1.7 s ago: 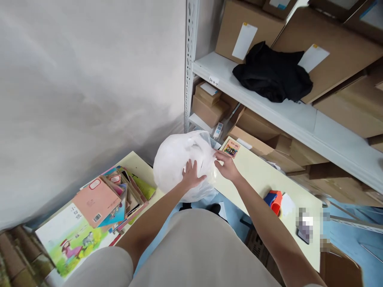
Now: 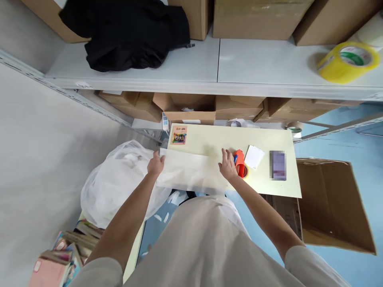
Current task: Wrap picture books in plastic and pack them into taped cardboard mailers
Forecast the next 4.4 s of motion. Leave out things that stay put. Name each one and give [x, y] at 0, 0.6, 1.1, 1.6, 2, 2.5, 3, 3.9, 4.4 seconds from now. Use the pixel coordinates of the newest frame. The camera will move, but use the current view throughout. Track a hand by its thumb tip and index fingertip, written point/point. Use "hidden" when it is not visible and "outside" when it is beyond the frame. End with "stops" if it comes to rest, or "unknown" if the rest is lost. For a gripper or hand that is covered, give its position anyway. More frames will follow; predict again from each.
small pink picture book: [179, 136] [179, 136] [179, 136] [181, 136] [199, 152] [216, 168] [215, 169] [217, 164] [213, 161]
translucent plastic wrapping sheet: [193, 171] [206, 161] [191, 152] [170, 146] [170, 146] [170, 146] [201, 163] [207, 160] [209, 157]
left hand: [164, 156]/[158, 152] [195, 178]/[193, 163] [192, 164]/[187, 152] unknown
right hand: [223, 162]/[222, 149] [211, 180]/[212, 165] [206, 164]/[207, 154] [183, 142]/[185, 142] [203, 159]/[206, 159] [223, 177]/[223, 175] [220, 178]/[227, 173] [215, 176]/[215, 171] [212, 171]/[210, 168]

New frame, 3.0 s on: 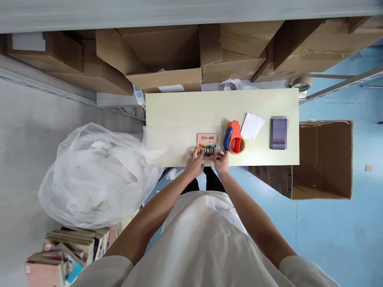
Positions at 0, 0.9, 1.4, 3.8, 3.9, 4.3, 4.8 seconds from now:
small pink picture book: [206, 146] [207, 141] [201, 137] [179, 136] [175, 134] [151, 109] [148, 103]
translucent plastic wrapping sheet: [183, 146] [186, 143] [192, 137] [168, 136] [163, 133] [143, 108] [142, 102]
left hand: [204, 165]/[205, 151] [202, 149]/[207, 146] [197, 147]/[194, 141] [181, 150]/[179, 149] [178, 147]/[177, 146] [158, 124]/[159, 124] [157, 120]/[155, 117]
right hand: [213, 155]/[221, 149] [206, 156]/[206, 149] [203, 149]/[200, 146] unknown

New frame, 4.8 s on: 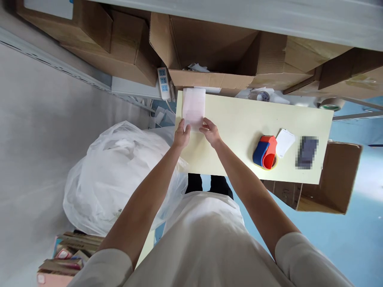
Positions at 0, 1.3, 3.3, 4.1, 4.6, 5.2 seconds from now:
left hand: [190, 124]/[185, 118] [203, 251]/[196, 234] outside outside outside/[157, 268] [222, 211]/[211, 202]
right hand: [200, 129]/[202, 118] [238, 193]/[231, 186] outside outside [261, 274]/[259, 255] [290, 214]/[283, 203]

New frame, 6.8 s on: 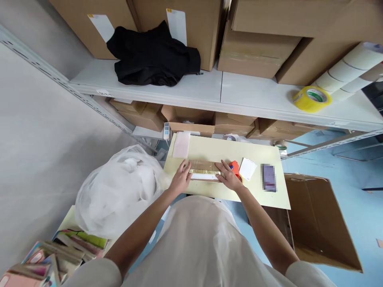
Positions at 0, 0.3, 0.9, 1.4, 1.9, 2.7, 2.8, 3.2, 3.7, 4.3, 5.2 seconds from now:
orange and blue tape dispenser: [235, 169] [235, 169] [233, 173] [221, 170] [217, 174] [217, 173] [216, 172] [219, 181] [216, 179] [218, 178] [233, 179]
small cardboard mailer box: [204, 171] [207, 172] [204, 171] [194, 175] [176, 181] [176, 181] [176, 181] [176, 181] [188, 170] [199, 166] [225, 160]
left hand: [192, 175]/[191, 163] [194, 177]/[195, 167] [196, 182]/[196, 169] [195, 183]/[196, 171] [200, 166]/[203, 168] [195, 163]/[199, 167] [196, 166]/[198, 167] [181, 170]/[181, 171] [191, 171]/[191, 168] [196, 185]/[202, 163] [220, 188]/[222, 167]
right hand: [217, 177]/[215, 164] [216, 178]/[214, 168] [225, 178]/[228, 179] [231, 167]/[235, 177] [221, 168]/[228, 177] [224, 166]/[232, 176] [222, 167]/[230, 177] [224, 176]/[233, 185] [220, 174]/[227, 183] [223, 173]/[230, 182] [237, 173]/[243, 181]

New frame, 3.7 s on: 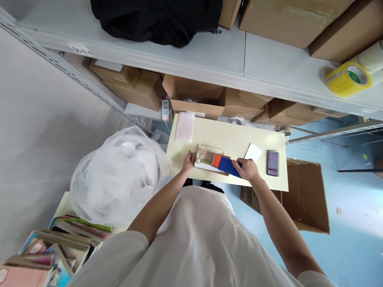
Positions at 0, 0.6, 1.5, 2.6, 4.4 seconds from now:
orange and blue tape dispenser: [226, 165] [230, 164] [243, 164] [246, 166] [242, 162]
small cardboard mailer box: [208, 159] [225, 156] [252, 149] [255, 155] [209, 167]
left hand: [198, 156]/[196, 153] [204, 170]/[210, 148] [228, 174]/[230, 153] [227, 173]/[230, 161] [201, 161]/[198, 150]
right hand: [232, 160]/[239, 169] [236, 160]/[241, 169] [246, 160]/[251, 167] [246, 173]/[246, 172] [227, 166]/[234, 152]

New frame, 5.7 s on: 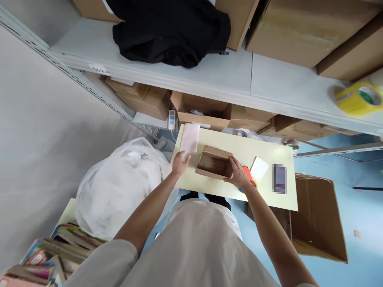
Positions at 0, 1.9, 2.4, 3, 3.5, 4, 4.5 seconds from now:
small pink picture book: [190, 139] [214, 164] [214, 164] hidden hidden hidden hidden
translucent plastic wrapping sheet: [190, 139] [214, 164] [214, 164] hidden hidden hidden hidden
small cardboard mailer box: [215, 163] [217, 165] [217, 166] [221, 160] [220, 165] stops
left hand: [191, 157]/[186, 150] [201, 167]/[199, 156] [198, 182]/[203, 166] [206, 167]/[204, 168] [205, 170]/[200, 163] [217, 174]/[219, 163] [214, 176]/[217, 164]
right hand: [225, 178]/[230, 157] [236, 175]/[246, 164] [234, 188]/[226, 171] [237, 165]/[240, 153] [234, 171]/[232, 160] [241, 172]/[238, 160] [241, 190]/[244, 185]

